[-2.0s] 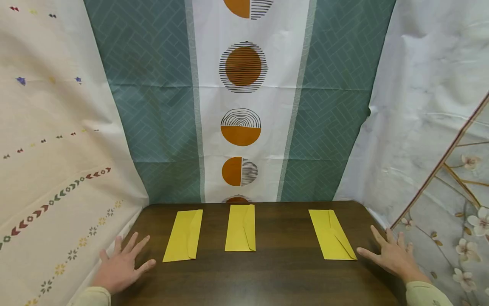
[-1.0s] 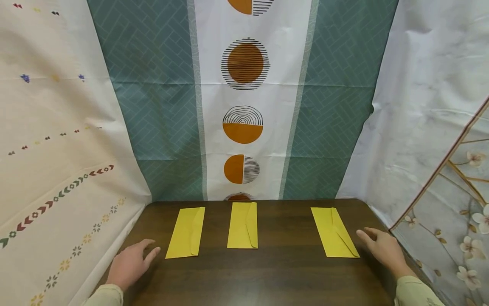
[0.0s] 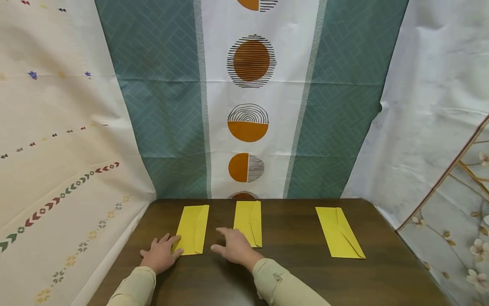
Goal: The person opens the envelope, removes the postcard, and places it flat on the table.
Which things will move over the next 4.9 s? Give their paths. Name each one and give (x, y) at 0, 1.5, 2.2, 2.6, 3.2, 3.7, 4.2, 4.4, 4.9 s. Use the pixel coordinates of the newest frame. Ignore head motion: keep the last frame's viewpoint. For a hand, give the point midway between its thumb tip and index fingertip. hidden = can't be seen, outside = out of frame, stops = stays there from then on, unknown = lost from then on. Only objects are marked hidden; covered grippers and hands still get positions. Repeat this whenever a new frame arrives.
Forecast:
left hand: (179, 243) (180, 245) (179, 245) (181, 243) (191, 239) stops
right hand: (213, 239) (203, 243) (206, 245) (204, 245) (204, 245) (204, 245) (202, 236) (203, 232) (201, 231)

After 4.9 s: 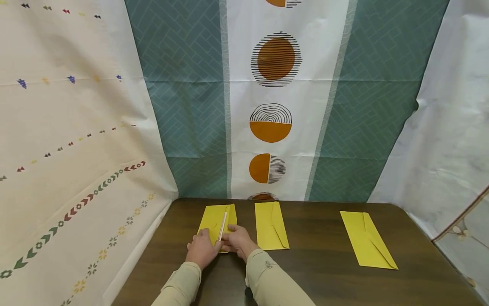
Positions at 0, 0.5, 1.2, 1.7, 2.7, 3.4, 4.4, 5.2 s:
white postcard with red design: (222, 226) (223, 225) (233, 226) (241, 221) (240, 227) stops
left hand: (211, 238) (212, 238) (212, 241) (212, 242) (211, 242) (211, 243) (253, 237) (266, 247)
right hand: (222, 231) (221, 234) (245, 229) (250, 227) (248, 232) (250, 233) (291, 223) (279, 231)

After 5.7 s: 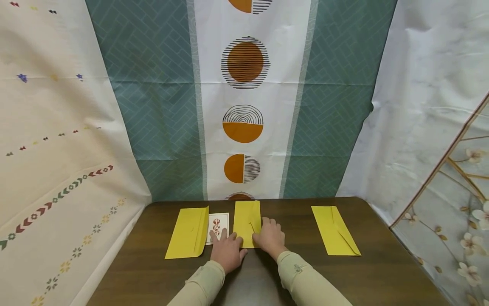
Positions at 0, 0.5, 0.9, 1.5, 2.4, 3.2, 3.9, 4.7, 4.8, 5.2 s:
orange-red postcard: hidden (258, 223) (258, 223) (258, 223) (258, 223) (259, 221) (265, 220) (283, 218) (286, 219) (281, 220)
left hand: (241, 247) (241, 248) (246, 240) (253, 236) (252, 236) (252, 235) (250, 237) (254, 243) stops
right hand: (257, 227) (267, 230) (266, 233) (266, 233) (266, 233) (259, 225) (271, 223) (292, 222) (295, 223) (291, 223)

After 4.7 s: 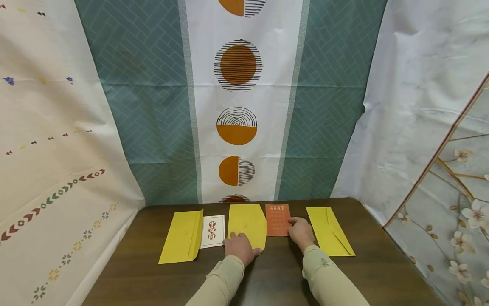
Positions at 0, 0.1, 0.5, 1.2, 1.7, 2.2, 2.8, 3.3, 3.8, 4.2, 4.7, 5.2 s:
yellow envelope: (330, 231) (330, 231) (330, 231) (330, 231) (330, 231) (330, 231) (324, 230) (311, 230) stops
left hand: (249, 245) (249, 245) (249, 245) (249, 246) (250, 245) (275, 236) (311, 266) stops
right hand: (287, 224) (290, 224) (286, 225) (284, 226) (288, 223) (342, 228) (330, 233) (319, 232) unknown

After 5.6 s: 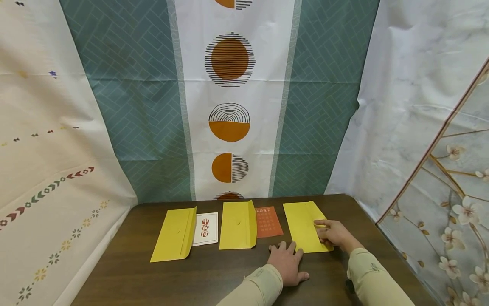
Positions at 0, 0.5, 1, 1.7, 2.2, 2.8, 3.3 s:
blue postcard with white text: hidden hidden hidden hidden hidden (317, 222) (341, 223)
right hand: (315, 230) (315, 231) (315, 231) (315, 233) (314, 232) (330, 225) (360, 229)

